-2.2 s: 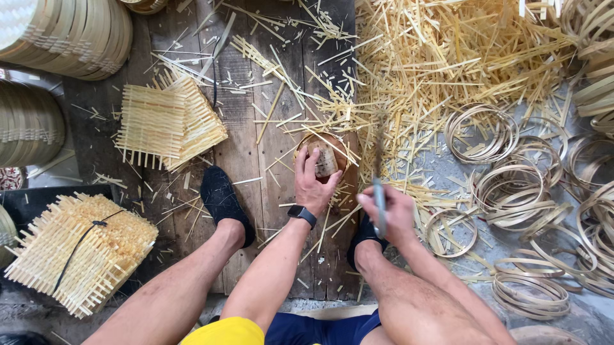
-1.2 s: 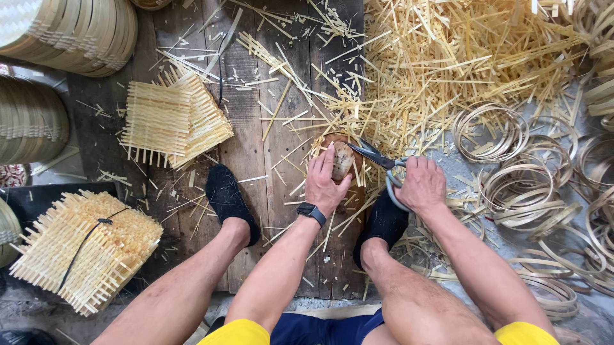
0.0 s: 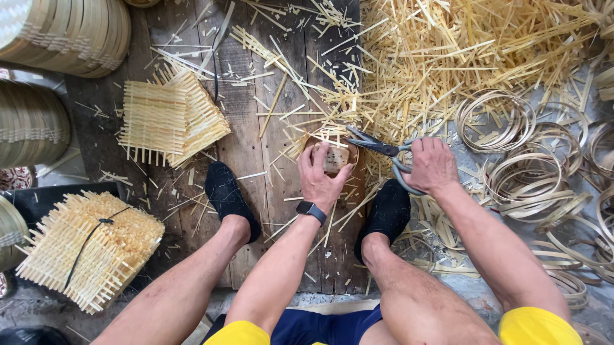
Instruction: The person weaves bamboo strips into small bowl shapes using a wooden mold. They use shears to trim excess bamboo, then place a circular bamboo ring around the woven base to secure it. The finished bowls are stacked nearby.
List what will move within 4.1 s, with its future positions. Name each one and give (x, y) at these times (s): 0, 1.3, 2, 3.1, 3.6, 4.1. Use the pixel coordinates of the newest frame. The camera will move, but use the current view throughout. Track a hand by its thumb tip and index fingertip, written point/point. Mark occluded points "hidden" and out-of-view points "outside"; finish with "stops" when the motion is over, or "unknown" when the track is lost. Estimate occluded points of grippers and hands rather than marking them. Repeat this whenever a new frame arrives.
large metal shears: (390, 150) (379, 143) (380, 146) (385, 149) (393, 152) (395, 157)
small woven bamboo bowl: (331, 144) (334, 148) (340, 151) (332, 152) (335, 157) (336, 157)
left hand: (349, 168)/(326, 142) (341, 176)/(351, 155) (327, 172)/(347, 148) (334, 187)/(350, 154) (330, 186)/(345, 154) (335, 184)/(341, 150)
right hand: (400, 167)/(420, 152) (398, 152)/(408, 145) (385, 170)/(411, 149) (408, 156)/(416, 155) (402, 171)/(424, 160) (403, 172)/(422, 164)

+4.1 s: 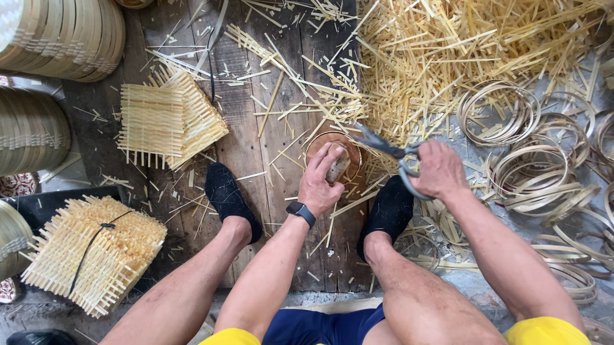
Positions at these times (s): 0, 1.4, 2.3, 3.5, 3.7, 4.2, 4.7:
large metal shears: (396, 153) (431, 127) stops
round wooden mold with block handle: (334, 159) (351, 176) (336, 163) (339, 169) (322, 171) (312, 166) (312, 166)
small woven bamboo bowl: (335, 156) (348, 176) (335, 166) outside stops
woven bamboo piece: (152, 121) (152, 121) (152, 121) (152, 121) (152, 121) (147, 123) (164, 92)
left hand: (334, 183)/(340, 148) (337, 158)/(335, 152) (315, 164)/(321, 164) (306, 163)/(312, 167) (301, 157)/(301, 151) (128, 146)/(107, 172) (109, 119)/(105, 120)
right hand: (404, 169)/(424, 160) (367, 165)/(369, 161) (362, 163)/(367, 165) (354, 177)/(343, 168) (339, 168)/(330, 164) (344, 185)/(342, 185) (356, 167)/(352, 163)

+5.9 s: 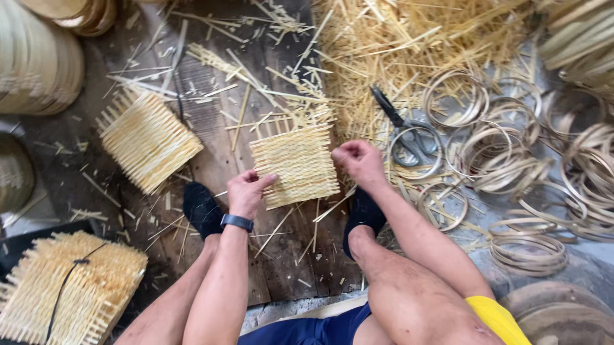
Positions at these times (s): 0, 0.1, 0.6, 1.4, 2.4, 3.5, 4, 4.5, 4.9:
thin bamboo ring: hidden hidden hidden (396, 240) (268, 214) (283, 192) (289, 179) stops
bunch of bamboo rings: (455, 99) (455, 99) (459, 118) hidden hidden (424, 120) stops
left hand: (274, 176)/(267, 173) (276, 175)/(268, 170) (261, 160)/(217, 150) (352, 194)/(361, 181) (208, 193)/(240, 193) (248, 178)/(249, 174) (260, 178)/(257, 177) stops
right hand: (341, 150)/(348, 147) (388, 133)/(394, 130) (476, 134)/(472, 130) (436, 256)/(447, 231) (294, 192)/(285, 198) (309, 175)/(311, 171) (313, 167)/(315, 160) stops

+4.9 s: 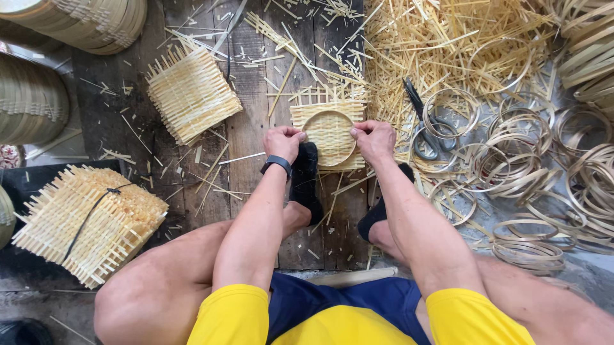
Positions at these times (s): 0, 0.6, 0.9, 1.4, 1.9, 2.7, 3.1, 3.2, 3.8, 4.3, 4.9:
large metal shears: (421, 112) (421, 112) (421, 112) (421, 112) (421, 112) (421, 112) (427, 115) (425, 119) (401, 137) (389, 126) (386, 126)
round wooden mold with block handle: hidden hidden hidden hidden hidden (344, 126) (355, 106) (352, 109) stops
woven bamboo piece: (328, 132) (328, 132) (336, 127) (337, 123) (336, 132) (352, 134) (366, 105) (362, 112) (360, 114) (357, 117) (347, 101)
bunch of bamboo rings: (451, 113) (451, 113) (451, 113) (451, 113) (451, 113) (515, 86) (537, 88) stops
left hand: (303, 134)/(299, 133) (315, 121)/(314, 116) (334, 101)/(332, 100) (335, 95)/(329, 100) (340, 117)/(336, 102) (357, 139)/(329, 109) (361, 127)/(352, 85) (356, 131)/(354, 87) (362, 128)/(344, 98) (358, 131)/(353, 96) (353, 127)/(354, 98)
right hand: (353, 130)/(357, 125) (352, 133)/(354, 139) (330, 156)/(332, 167) (350, 111)/(355, 117) (396, 92)/(406, 94) (478, 127)/(471, 110) (442, 124)/(454, 110) (437, 129)/(452, 116) (407, 140)/(429, 131) (401, 126)/(419, 117) (408, 119)/(417, 115)

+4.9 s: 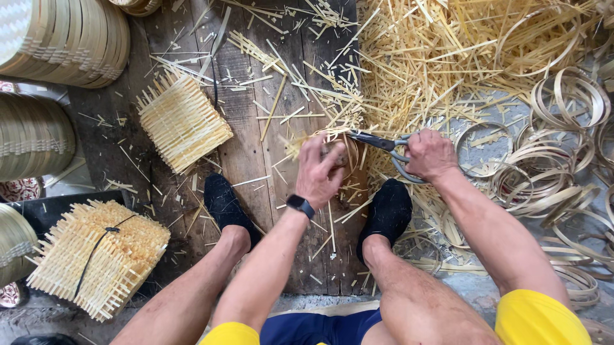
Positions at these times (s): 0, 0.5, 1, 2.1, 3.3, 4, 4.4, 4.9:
large metal shears: (388, 145) (388, 144) (401, 150) (380, 142) (383, 146) (438, 120) stops
round wooden mold with block handle: (332, 153) (333, 153) (332, 157) (338, 154) (334, 157) (343, 164) stops
woven bamboo piece: (329, 145) (331, 143) (330, 146) (337, 147) (336, 153) (338, 157) (343, 162) (343, 162)
left hand: (339, 169)/(336, 143) (350, 163)/(321, 142) (349, 168)/(321, 143) (350, 178)/(351, 143) (345, 180)/(352, 155) (329, 147)/(312, 131) (334, 140)/(334, 136) (325, 139)/(326, 136)
right hand: (406, 149)/(417, 145) (405, 153)/(417, 149) (401, 167)/(427, 148) (397, 158)/(414, 146) (400, 158)/(414, 143) (418, 151)/(433, 139) (364, 155)/(366, 149) (361, 156)/(362, 153)

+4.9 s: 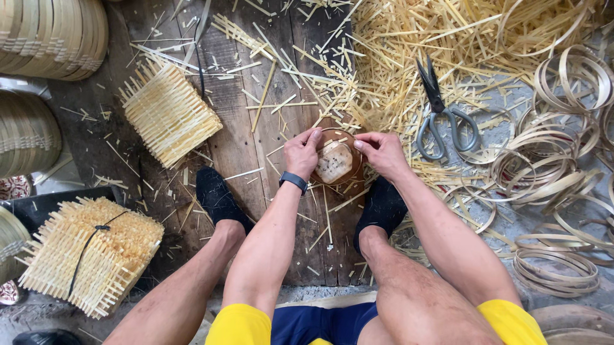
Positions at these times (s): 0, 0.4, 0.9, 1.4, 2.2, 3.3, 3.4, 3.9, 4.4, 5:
round wooden mold with block handle: (335, 160) (328, 158) (332, 169) (333, 175) (323, 179) (305, 165) hidden hidden hidden hidden
woven bamboo piece: (336, 153) (330, 158) (321, 151) (321, 164) outside stops
square woven bamboo mat: (172, 114) (172, 114) (172, 114) (172, 114) (172, 114) (205, 88) (300, 135) (317, 153) (321, 152) (323, 192)
left hand: (317, 129)/(318, 125) (308, 167)/(317, 166) (310, 168)/(306, 159) (305, 146)/(307, 141) (309, 156)/(315, 163) (216, 158)/(213, 151) (282, 192)/(284, 180) (289, 163)/(284, 156) (303, 166)/(291, 157) (384, 198)/(385, 177)
right hand: (354, 146)/(356, 143) (347, 160)/(351, 165) (339, 168)/(354, 152) (334, 183)/(346, 156) (345, 178)/(336, 157) (349, 158)/(338, 158) (344, 159)/(337, 156) (337, 159)/(345, 152) (417, 146)/(427, 140) (469, 203)/(485, 194)

